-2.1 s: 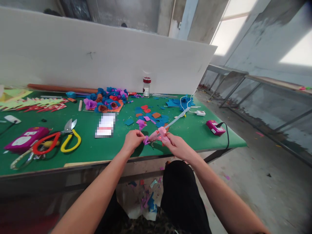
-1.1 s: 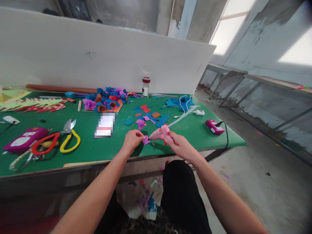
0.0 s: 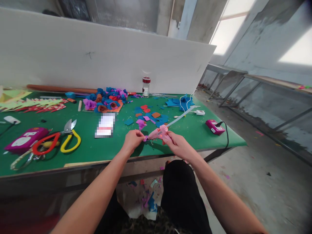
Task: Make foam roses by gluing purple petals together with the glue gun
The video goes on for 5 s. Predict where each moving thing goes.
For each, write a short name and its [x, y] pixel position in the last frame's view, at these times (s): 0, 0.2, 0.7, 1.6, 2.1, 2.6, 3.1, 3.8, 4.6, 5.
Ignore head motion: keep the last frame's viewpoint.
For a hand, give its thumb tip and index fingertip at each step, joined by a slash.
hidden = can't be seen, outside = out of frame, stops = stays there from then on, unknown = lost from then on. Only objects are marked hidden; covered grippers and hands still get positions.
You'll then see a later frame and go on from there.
pink hot glue gun: [160, 133] [162, 133] [159, 135] [160, 134] [176, 130] [189, 127] [186, 128] stops
purple foam rose: [140, 124] [140, 124] [140, 124] [140, 124] [140, 124] [140, 124] [140, 124] [143, 121] [145, 119] [146, 120]
purple foam petal: [145, 138] [146, 139] [146, 141] [146, 140] [147, 140] [146, 138] [144, 133] [155, 106] [161, 106] [157, 107]
left hand: [145, 138]/[144, 139] [145, 138]/[144, 139] [145, 138]/[144, 139] [145, 138]/[144, 139] [147, 137]/[145, 139] [147, 136]/[145, 138] [143, 129]/[140, 130] unknown
right hand: [164, 140]/[163, 142] [165, 141]/[164, 143] [162, 141]/[162, 143] [164, 141]/[164, 142] [178, 134]/[176, 135] [190, 129]/[191, 133] [172, 124]/[171, 124] [155, 107]/[154, 108] [164, 108]/[160, 107] [160, 109]/[156, 109]

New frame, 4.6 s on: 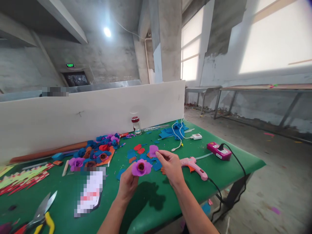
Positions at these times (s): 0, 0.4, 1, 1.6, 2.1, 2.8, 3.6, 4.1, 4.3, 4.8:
purple foam rose: [141, 168] [143, 169] [138, 158] [143, 157] [145, 158] stops
purple foam petal: [154, 151] [149, 155] [149, 155] [149, 155] [149, 155] hidden hidden hidden hidden hidden
left hand: [141, 170]/[145, 165] [143, 171]/[147, 169] [145, 169]/[148, 168] [149, 169]/[151, 171] [149, 169]/[152, 168] [148, 169]/[151, 171] [142, 170]/[145, 174] stops
right hand: [156, 153]/[153, 152] [152, 156]/[148, 157] [152, 157]/[147, 158] [152, 158]/[146, 159] [151, 159]/[145, 159] [148, 160]/[144, 159] [141, 168]/[141, 158] [140, 169]/[142, 159] [139, 169]/[141, 159] [141, 167]/[140, 162]

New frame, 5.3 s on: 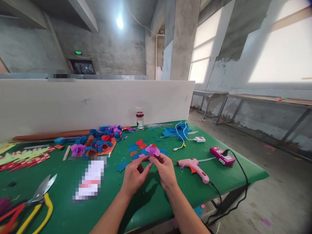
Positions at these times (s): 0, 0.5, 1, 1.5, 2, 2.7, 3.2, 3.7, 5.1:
purple foam rose: [153, 151] [149, 154] [147, 154] [148, 153] [148, 153] [147, 155] [146, 155] [145, 155] [143, 155]
left hand: [150, 164]/[150, 158] [145, 158]/[145, 158] [146, 159]/[145, 159] [146, 159]/[145, 159] [146, 161]/[147, 158] [146, 159]/[149, 156] [150, 164]/[151, 158] [148, 161]/[147, 156] [146, 161]/[147, 160]
right hand: [150, 156]/[149, 152] [148, 160]/[147, 157] [145, 161]/[144, 158] [146, 160]/[146, 155] [148, 159]/[148, 156] [147, 161]/[147, 161] [149, 161]/[149, 164] [148, 161]/[147, 161] [196, 167]/[201, 173]

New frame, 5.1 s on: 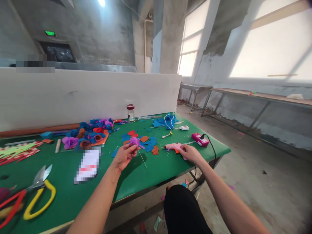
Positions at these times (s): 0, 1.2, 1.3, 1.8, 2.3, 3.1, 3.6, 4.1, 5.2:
pink hot glue gun: [176, 148] [154, 145] [152, 146] [150, 147] [150, 147] [150, 147] [150, 147] [153, 147] [147, 151]
right hand: [178, 149]/[182, 154] [154, 154]/[154, 147] [153, 154]/[153, 147] [152, 156]/[151, 147] [152, 156]/[150, 148] [153, 155]/[151, 148] [153, 155]/[151, 149] [154, 155]/[152, 149] [148, 160]/[147, 152]

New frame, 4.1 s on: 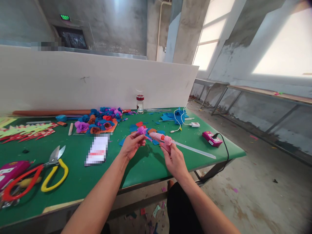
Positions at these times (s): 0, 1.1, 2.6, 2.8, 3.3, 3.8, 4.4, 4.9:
pink hot glue gun: [162, 139] [156, 143] [155, 142] [159, 140] [165, 139] [172, 138] [190, 135] [190, 138]
right hand: [163, 148]/[162, 142] [157, 152]/[156, 144] [157, 150]/[156, 143] [159, 149]/[160, 141] [165, 144]/[164, 144] [171, 143]/[171, 142] [190, 137]/[191, 139] [180, 132]/[180, 133]

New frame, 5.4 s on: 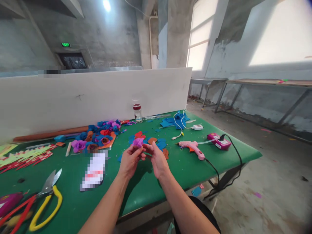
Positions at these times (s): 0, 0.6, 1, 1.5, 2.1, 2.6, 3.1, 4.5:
purple foam rose: [138, 142] [141, 143] [140, 143] [138, 142] [137, 142] [145, 140] [142, 142] [148, 137]
right hand: [154, 141]/[144, 146] [153, 142]/[144, 143] [153, 143]/[144, 143] [146, 149]/[141, 144] [145, 151]/[144, 146] [149, 150]/[148, 143] [146, 153]/[146, 147] [151, 149]/[152, 143]

